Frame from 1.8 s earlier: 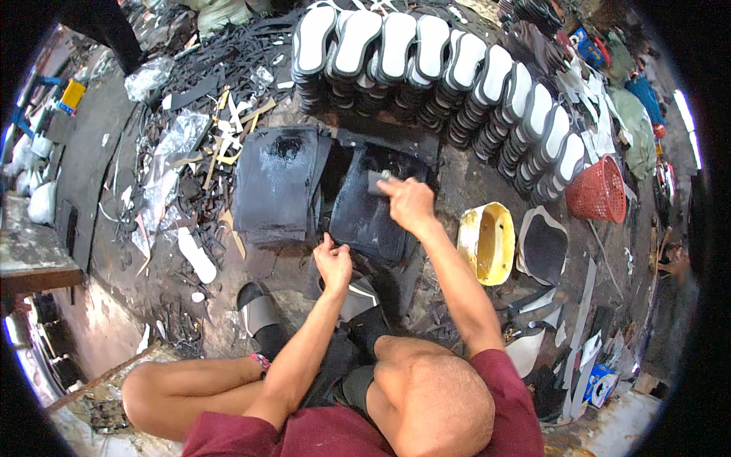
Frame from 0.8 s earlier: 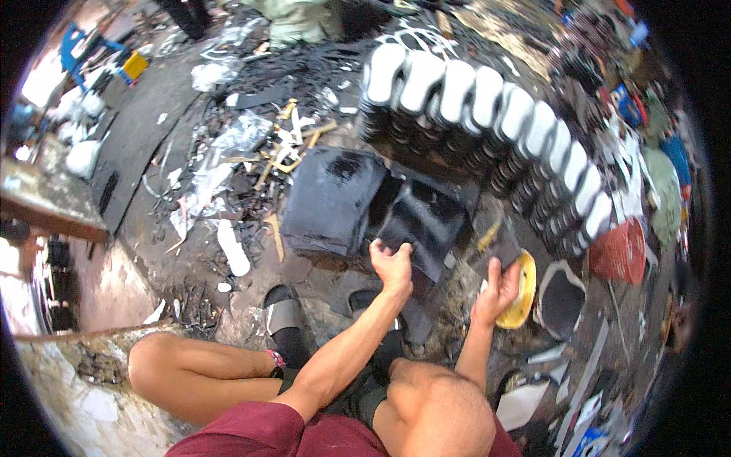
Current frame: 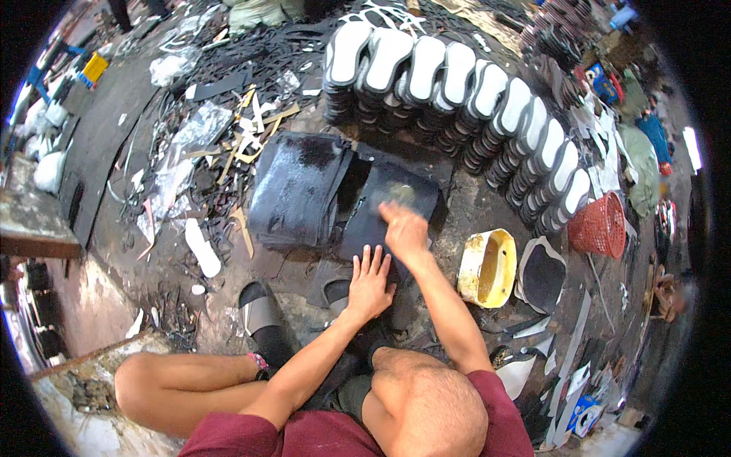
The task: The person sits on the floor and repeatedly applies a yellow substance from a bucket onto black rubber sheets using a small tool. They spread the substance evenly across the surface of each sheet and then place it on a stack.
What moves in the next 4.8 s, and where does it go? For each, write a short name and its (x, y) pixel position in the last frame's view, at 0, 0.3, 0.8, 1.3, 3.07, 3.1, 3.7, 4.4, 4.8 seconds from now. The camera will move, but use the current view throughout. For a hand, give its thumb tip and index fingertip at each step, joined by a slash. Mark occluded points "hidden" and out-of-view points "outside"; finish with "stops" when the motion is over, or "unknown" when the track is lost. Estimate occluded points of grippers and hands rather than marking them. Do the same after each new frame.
flat dark glue scraper: (396, 199) (510, 250) (526, 276) (532, 258) (408, 192) (400, 195) (412, 223) (378, 227) (394, 255)
left hand: (391, 285)/(387, 256) (351, 248)/(348, 257) (340, 232)/(346, 256) (367, 265)/(381, 245) (387, 278)/(401, 261) (385, 276)/(400, 259) (382, 269)/(394, 262) (336, 262)/(325, 242) (353, 243)/(339, 232)
right hand: (392, 221)/(386, 207) (513, 250)/(521, 238) (533, 282)/(539, 269) (542, 250)/(549, 237) (417, 206)/(406, 194) (421, 201)/(408, 191) (434, 233)/(422, 220) (392, 230)/(382, 225) (420, 268)/(408, 257)

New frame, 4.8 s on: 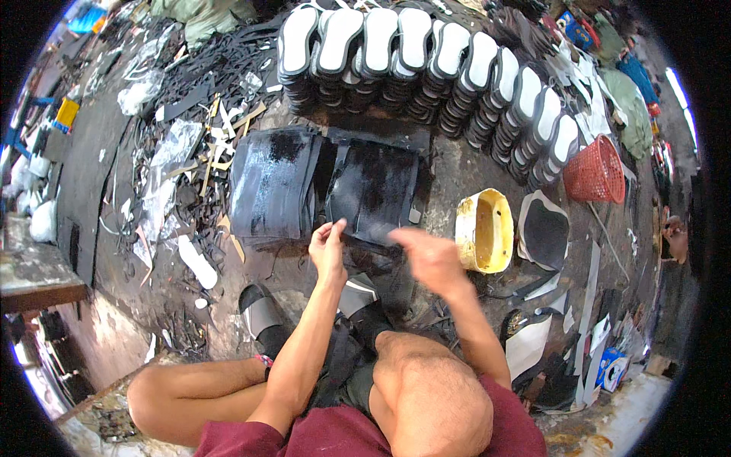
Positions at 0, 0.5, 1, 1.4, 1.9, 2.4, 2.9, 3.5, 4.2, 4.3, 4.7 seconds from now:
flat dark glue scraper: (383, 234) (475, 206) (421, 149) (410, 165) (328, 222) (342, 230) (398, 143) (396, 161) (435, 218) (497, 195) (486, 197)
black rubber sheet: (372, 192) (283, 161) (269, 185) stops
black rubber sheet: hidden (368, 190) (368, 190) (368, 190) (368, 190) (368, 190) (368, 190) (368, 190) (368, 190) (377, 195) (362, 158)
left hand: (344, 229)/(328, 220) (267, 210)/(243, 204) (361, 250)/(371, 226) (368, 256)/(377, 235) (377, 255)/(380, 233) (402, 300)/(407, 290) (382, 256)/(390, 235) (383, 253)/(391, 230) (351, 246)/(358, 222) (356, 245)/(371, 220) (341, 115)/(344, 104)
right hand: (412, 244)/(397, 234) (476, 224)/(481, 204) (434, 159)/(435, 137) (412, 175)/(415, 163) (350, 217)/(336, 219) (359, 236)/(346, 229) (411, 148)/(402, 133) (414, 163)/(398, 157) (442, 236)/(442, 219) (499, 209)/(504, 190) (489, 205)/(496, 190)

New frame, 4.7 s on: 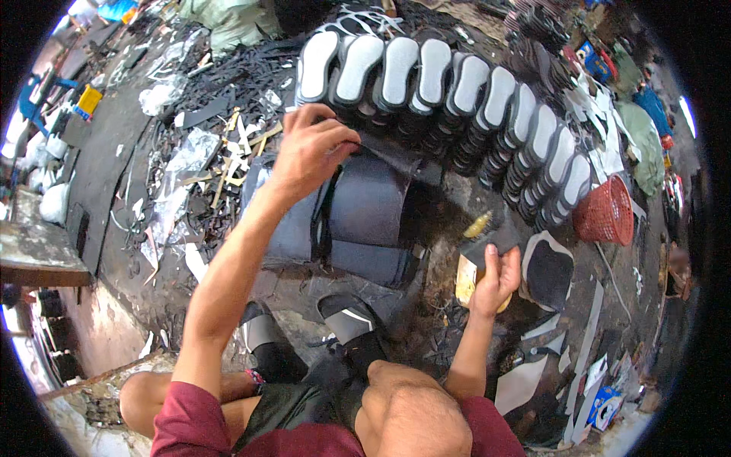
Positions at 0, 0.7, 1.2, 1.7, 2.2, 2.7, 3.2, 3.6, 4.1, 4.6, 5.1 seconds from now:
flat dark glue scraper: (489, 238) (477, 224) (473, 204) (393, 204) (361, 179) (352, 211) (439, 177) (370, 206) (406, 218) (376, 268) (371, 185)
black rubber sheet: (368, 192) (277, 167) (282, 204) stops
left hand: (351, 147)/(355, 137) (261, 206)/(266, 199) (369, 275)/(379, 255) (377, 282)/(385, 260) (378, 283)/(385, 260) (376, 281)/(383, 255) (386, 283)/(402, 259) (372, 286)/(382, 265) (379, 287)/(388, 267) (335, 260)/(337, 245) (370, 294)/(375, 267)
right hand: (491, 247)/(500, 232) (478, 233)/(487, 219) (477, 223)/(483, 209) (391, 215)/(385, 203) (375, 184)/(367, 176) (368, 212)/(358, 207) (448, 188)/(449, 168) (383, 216)/(372, 205) (423, 225)/(411, 213) (395, 276)/(383, 269) (390, 193)/(379, 183)

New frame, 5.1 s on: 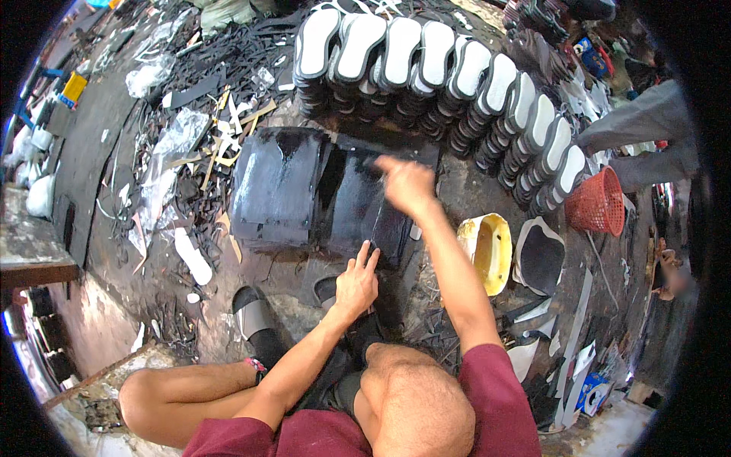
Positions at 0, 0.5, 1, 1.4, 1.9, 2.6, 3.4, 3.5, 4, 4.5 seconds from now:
flat dark glue scraper: (373, 167) (369, 239) (491, 221) (482, 219) (487, 217) (454, 211) (493, 229) (519, 246) (486, 250) (506, 302)
black rubber sheet: (371, 206) (371, 206) (371, 206) (371, 206) (380, 200) (272, 185) (261, 178) (272, 178) stops
left hand: (371, 277)/(375, 250) (329, 232)/(328, 215) (388, 249)/(381, 235) (403, 248)/(393, 232) (386, 228)/(378, 222) (299, 223)/(300, 215) (228, 219)/(231, 221) (281, 222)/(262, 216) (368, 226)/(340, 171) (348, 226)/(346, 243)
right hand: (392, 176)/(381, 165) (388, 254)/(382, 240) (488, 235)/(495, 224) (483, 230)/(489, 219) (486, 229)/(495, 217) (455, 225)/(462, 210) (491, 240)/(502, 228) (521, 257)/(537, 246) (490, 258)/(491, 252) (519, 310)/(521, 294)

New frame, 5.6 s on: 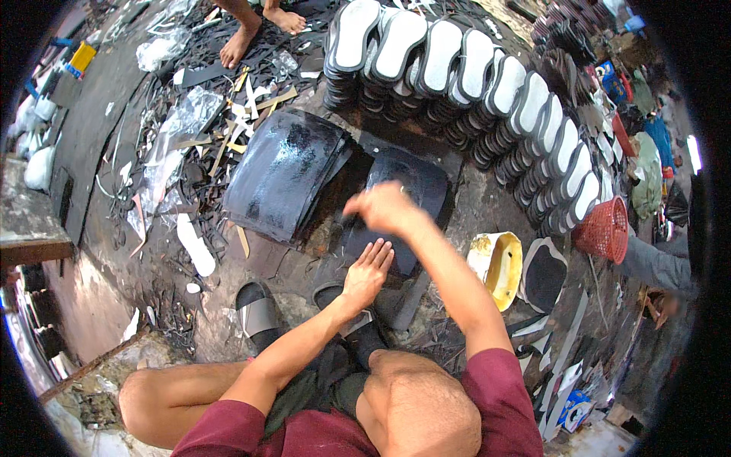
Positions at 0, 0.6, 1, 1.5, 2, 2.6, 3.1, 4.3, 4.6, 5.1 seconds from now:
flat dark glue scraper: (348, 215) (346, 247) (407, 189) (439, 189) (394, 193) (381, 264) (417, 274) (385, 156) (359, 233) (412, 197)
black rubber sheet: (402, 201) (402, 201) (402, 201) (402, 201) (402, 201) (401, 205) (284, 167) (285, 174) stops
left hand: (379, 275)/(388, 253) (400, 304)/(404, 293) (395, 268)/(408, 250) (394, 272)/(407, 257) (390, 259)/(401, 242) (366, 232)/(354, 226) (249, 195)/(221, 184) (377, 267)/(395, 240) (401, 303)/(409, 287) (396, 273)/(409, 254)
right hand: (366, 213)/(348, 211) (368, 252)/(352, 244) (433, 198)/(417, 185) (458, 194)/(443, 186) (409, 205)/(394, 193) (395, 274)/(381, 265) (434, 292)/(429, 273) (404, 167)/(395, 156) (377, 242)/(366, 231) (434, 198)/(421, 190)

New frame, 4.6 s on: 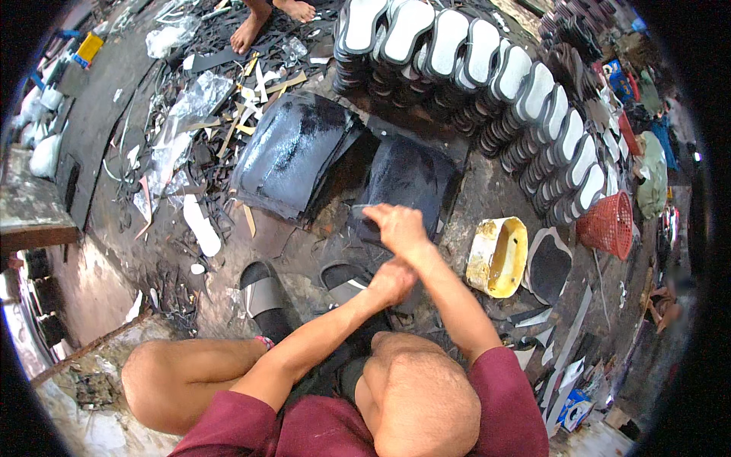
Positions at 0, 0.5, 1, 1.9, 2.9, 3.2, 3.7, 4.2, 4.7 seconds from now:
flat dark glue scraper: (363, 213) (416, 176) (436, 196) (387, 226) (469, 230) (466, 161) (373, 147) (380, 156) (401, 140)
left hand: (405, 287)/(413, 270) (400, 254)/(413, 235) (394, 254)/(410, 236) (346, 229)/(347, 214) (316, 205)/(305, 179) (381, 248)/(395, 229) (382, 255)/(396, 240) (384, 248)/(398, 231) (398, 250)/(411, 230)
right hand: (381, 222)/(370, 211) (439, 178)/(425, 169) (449, 202)/(439, 188) (406, 237)/(391, 224) (474, 245)/(479, 224) (472, 166)/(481, 149) (390, 153)/(377, 145) (398, 161)/(386, 149) (417, 147)/(406, 139)

